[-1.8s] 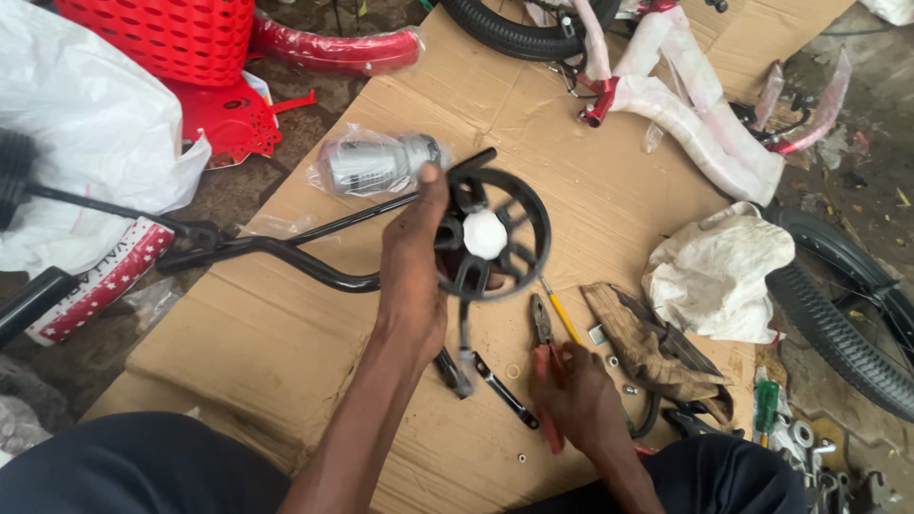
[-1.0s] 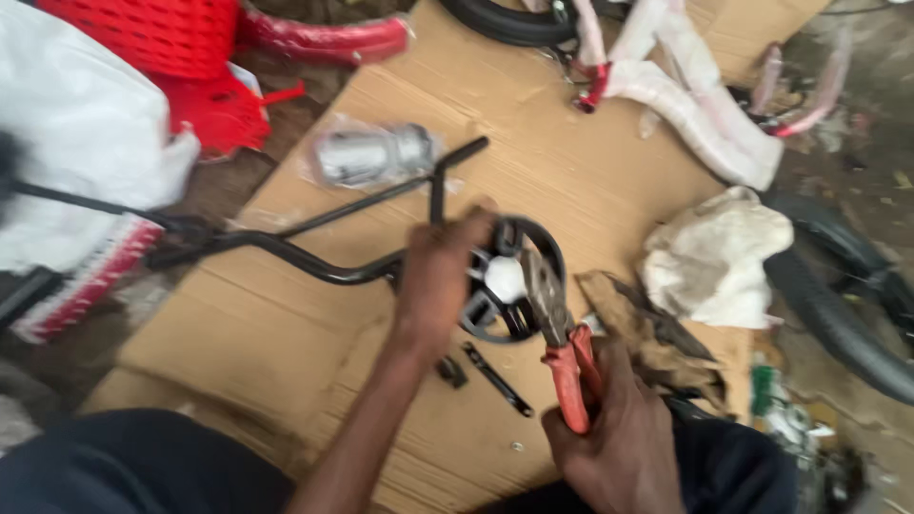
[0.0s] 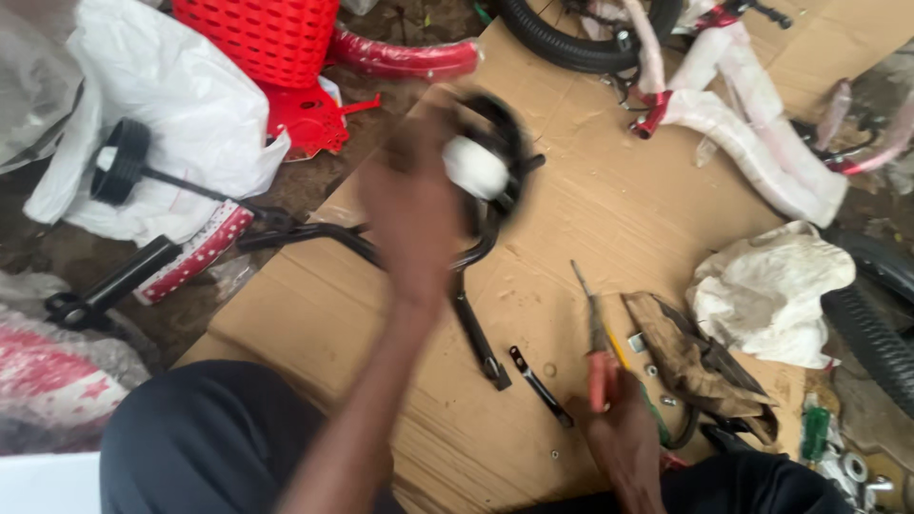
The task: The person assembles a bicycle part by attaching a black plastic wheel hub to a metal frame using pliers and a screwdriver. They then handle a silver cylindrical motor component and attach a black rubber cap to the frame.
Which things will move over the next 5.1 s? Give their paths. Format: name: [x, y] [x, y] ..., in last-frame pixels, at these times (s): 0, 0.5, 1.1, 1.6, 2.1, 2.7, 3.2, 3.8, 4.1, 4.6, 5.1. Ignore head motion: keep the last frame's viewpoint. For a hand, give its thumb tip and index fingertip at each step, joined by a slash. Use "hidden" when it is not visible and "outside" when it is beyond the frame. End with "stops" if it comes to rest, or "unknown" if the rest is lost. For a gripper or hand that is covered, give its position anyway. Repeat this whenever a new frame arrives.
black training wheel with white hub: [474, 168] [106, 96] [166, 170] [208, 221] stops
red-handled pliers: [600, 360] [615, 360] [667, 385] stops
silver bottle with black lid: [462, 162] [462, 162] [462, 162] [462, 162] [490, 154] [598, 307] [595, 314] [653, 288] [606, 300] [608, 305] [605, 311]
clear plastic bag: [456, 160] [456, 160] [456, 160] [456, 160] [488, 153] [596, 293] [594, 302] [649, 284] [598, 299] [600, 310] [608, 335]
brown rag: [697, 364] [697, 364] [697, 364] [764, 310] [730, 353] [750, 370] stops
left hand: [425, 118]/[445, 142] [42, 25]/[90, 27] [305, 90]/[299, 104] [448, 143]/[433, 138] [457, 135]/[449, 128] [566, 297]/[548, 285] [590, 300]/[587, 303] [619, 331]/[623, 329] [532, 265]/[516, 264] [600, 282]/[529, 260] [616, 291]/[599, 287]
right hand: [576, 399]/[603, 385] [580, 397]/[614, 373] [712, 310]/[772, 302] [783, 340]/[792, 340] [761, 299]/[752, 305] [592, 309]/[613, 287] [586, 317]/[589, 298] [647, 293]/[652, 293] [655, 300]/[650, 300] [637, 292]/[634, 285] [636, 340]/[628, 324]

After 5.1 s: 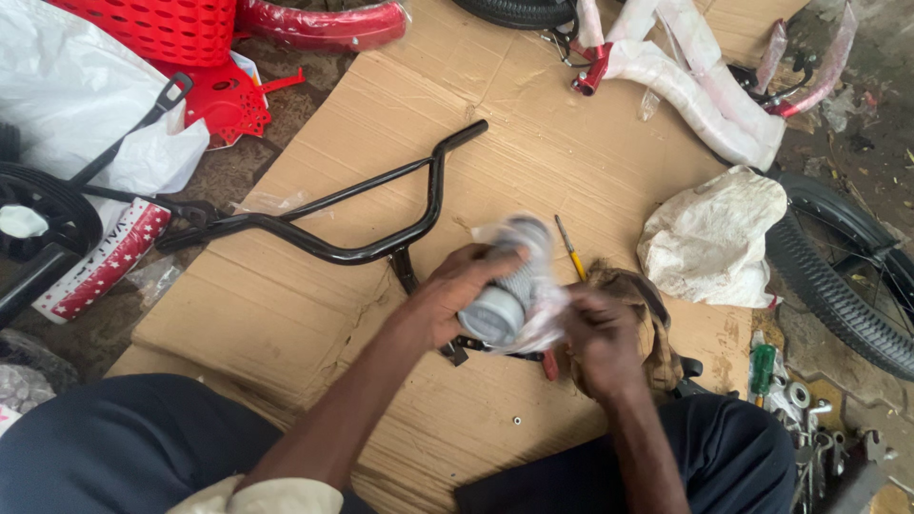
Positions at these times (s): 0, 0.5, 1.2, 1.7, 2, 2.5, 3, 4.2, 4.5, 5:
silver bottle with black lid: [507, 281] [488, 305] [507, 273] [505, 247] [484, 250] [482, 249] [523, 264] [472, 232] [470, 234] [466, 226]
clear plastic bag: [534, 303] [719, 289] [34, 228] stops
black plastic bottle holder clamp: hidden hidden hidden hidden hidden hidden hidden hidden [537, 271] [531, 291]
left hand: [525, 258]/[519, 254] [510, 315]/[492, 275] [515, 304]/[512, 237] [485, 270]/[529, 225] [486, 210]/[429, 188] [479, 195]/[450, 196] [544, 286]/[524, 212] [455, 175]/[449, 193] [450, 177]/[444, 197] [462, 174]/[446, 184]
right hand: [561, 304]/[553, 289] [731, 291]/[744, 280] [342, 270]/[355, 223] [539, 294]/[551, 274] [540, 300]/[528, 271] [511, 314]/[558, 266] [539, 349]/[532, 302] [532, 295]/[536, 272] [528, 285]/[539, 254] [515, 299]/[527, 289]

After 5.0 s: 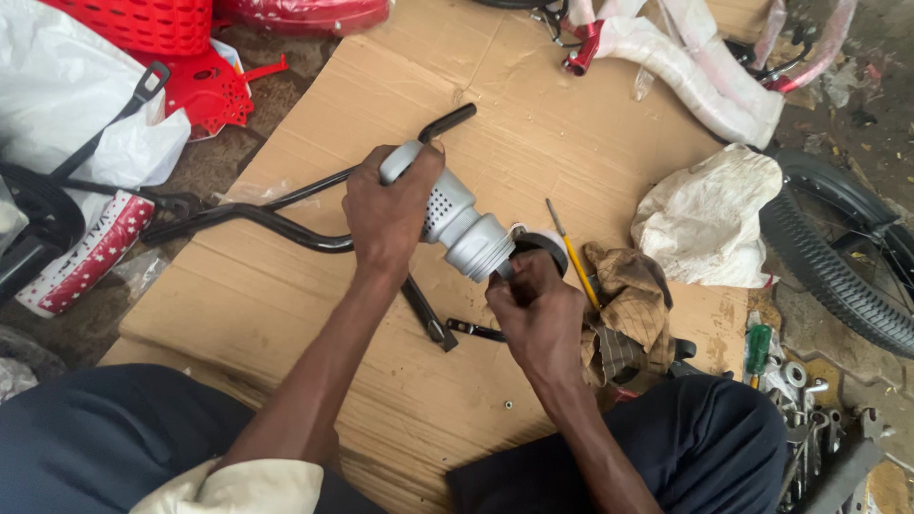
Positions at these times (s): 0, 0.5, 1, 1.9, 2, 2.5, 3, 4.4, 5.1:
silver bottle with black lid: [448, 211] [412, 197] [487, 222] [466, 201] [467, 203] [458, 214] [458, 211] [361, 107] [101, 119]
black plastic bottle holder clamp: [511, 274] [488, 283] [479, 326] stops
left hand: [440, 157]/[425, 168] [390, 135]/[385, 147] [520, 243]/[504, 172] [476, 176]/[442, 125] [468, 159]/[431, 130] [433, 151]/[436, 185] [447, 151]/[416, 167] [298, 89]/[301, 109] [430, 230]/[414, 199]
right hand: [499, 284]/[511, 274] [526, 312]/[517, 288] [537, 297]/[531, 275] [508, 302]/[525, 236] [516, 290]/[536, 223] [523, 292]/[547, 227] [536, 274]/[546, 244] [537, 265]/[535, 243] [506, 309]/[498, 300]

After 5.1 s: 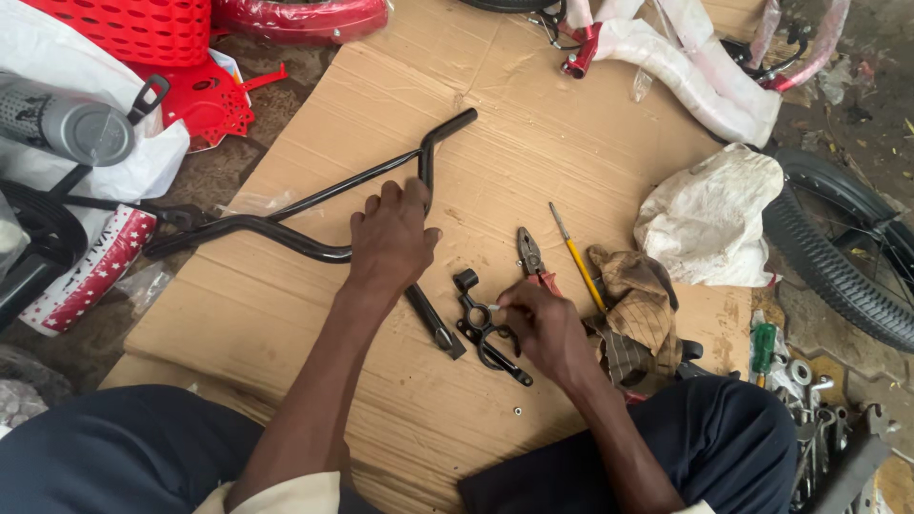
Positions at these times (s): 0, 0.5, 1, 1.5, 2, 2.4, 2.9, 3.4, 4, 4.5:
brown rag: [634, 311] [634, 311] [634, 311] [634, 311] [634, 311] [634, 311] [634, 311] [675, 289] [625, 185] [625, 185]
black metal handlebar: [340, 254] [340, 254] [340, 254] [340, 254] [340, 254] [340, 254] [340, 254] [340, 254] [371, 242] [359, 196]
black plastic bottle holder clamp: [484, 330] [479, 327] [488, 341] [497, 330] [583, 265] [697, 339] [688, 340] hidden hidden hidden
small black rubber ring: [466, 280] [466, 280] [466, 280] [466, 280] [466, 280] [466, 280] [466, 280] [466, 280] [534, 195] hidden
left hand: [433, 234]/[417, 204] [425, 235]/[410, 218] [450, 237]/[436, 193] [480, 350]/[482, 324] [538, 265]/[529, 260] [453, 207]/[453, 197] [436, 207]/[433, 190] [437, 241]/[443, 190] [437, 240]/[404, 220] [439, 140]/[411, 186]
right hand: [510, 312]/[502, 304] [486, 310]/[482, 294] [536, 274]/[522, 251] [518, 267]/[522, 262] [636, 266]/[634, 259] [707, 325]/[697, 327] [720, 308]/[709, 299] [722, 306]/[679, 270] [519, 227]/[529, 191] [531, 274]/[505, 237]

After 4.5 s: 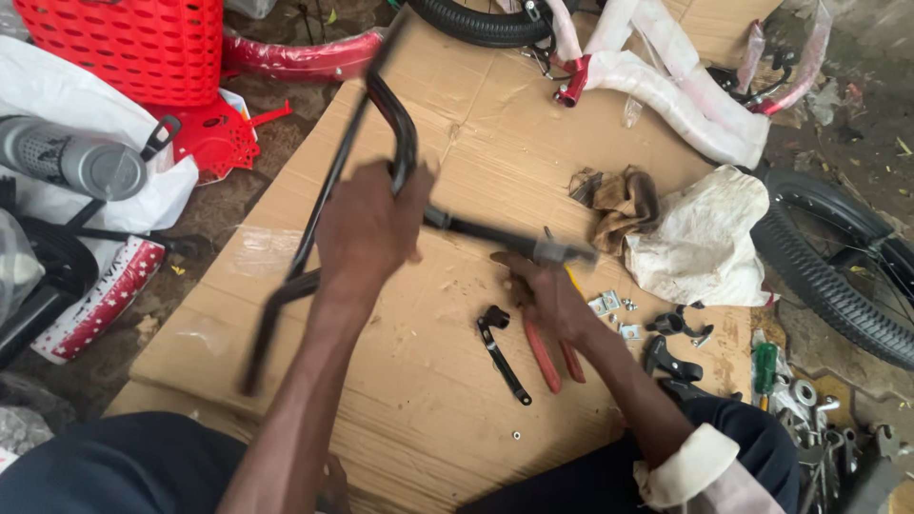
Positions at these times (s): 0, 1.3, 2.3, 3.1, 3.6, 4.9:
black metal handlebar: [357, 221] [450, 306] [443, 298] [437, 302] [444, 301] [470, 301]
black ribbed stem end cap: [494, 317] [427, 131] [435, 128] [434, 133] [435, 134] hidden
left hand: [434, 167]/[408, 209] [444, 133]/[404, 109] [439, 119]/[446, 113] [435, 119]/[442, 120] [447, 121]/[452, 127] [395, 84]/[424, 106]
right hand: [526, 292]/[500, 257] [516, 304]/[494, 285] [442, 279]/[437, 269] [455, 294]/[460, 270] [452, 293]/[445, 281] [475, 311]/[468, 296]

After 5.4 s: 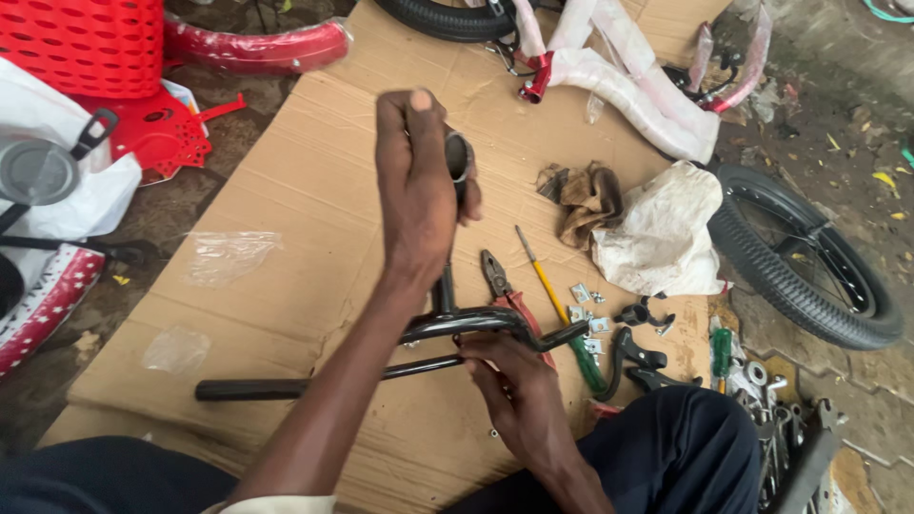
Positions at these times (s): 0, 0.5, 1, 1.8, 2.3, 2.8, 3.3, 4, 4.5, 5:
red-handled pliers: [508, 297] [508, 297] [508, 297] [508, 297] [508, 297] [496, 299] [585, 133] [593, 23] [544, 97] [582, 60]
black metal handlebar: [448, 323] [440, 342] [373, 322] [354, 318] [363, 312] [347, 317] [357, 315] [353, 313] [355, 302] [390, 301]
black ribbed stem end cap: hidden hidden [527, 173] [455, 126] [461, 119] [453, 133] [451, 135] [441, 144] [437, 134] [463, 145]
left hand: [414, 84]/[439, 111] [515, 159]/[487, 200] [496, 194]/[441, 211] [433, 143]/[410, 130] [476, 139]/[458, 112] [464, 161]/[444, 127] [464, 153]/[446, 117] [445, 167]/[440, 135] [470, 180]/[390, 109] [476, 228]/[394, 164]
right hand: [473, 360]/[463, 344] [500, 311]/[489, 295] [534, 200]/[535, 166] [465, 166]/[462, 104] [551, 263]/[550, 254] [499, 304]/[533, 299] [601, 164]/[589, 151] [582, 138]/[597, 99] [588, 172]/[600, 124] [617, 146]/[634, 91]

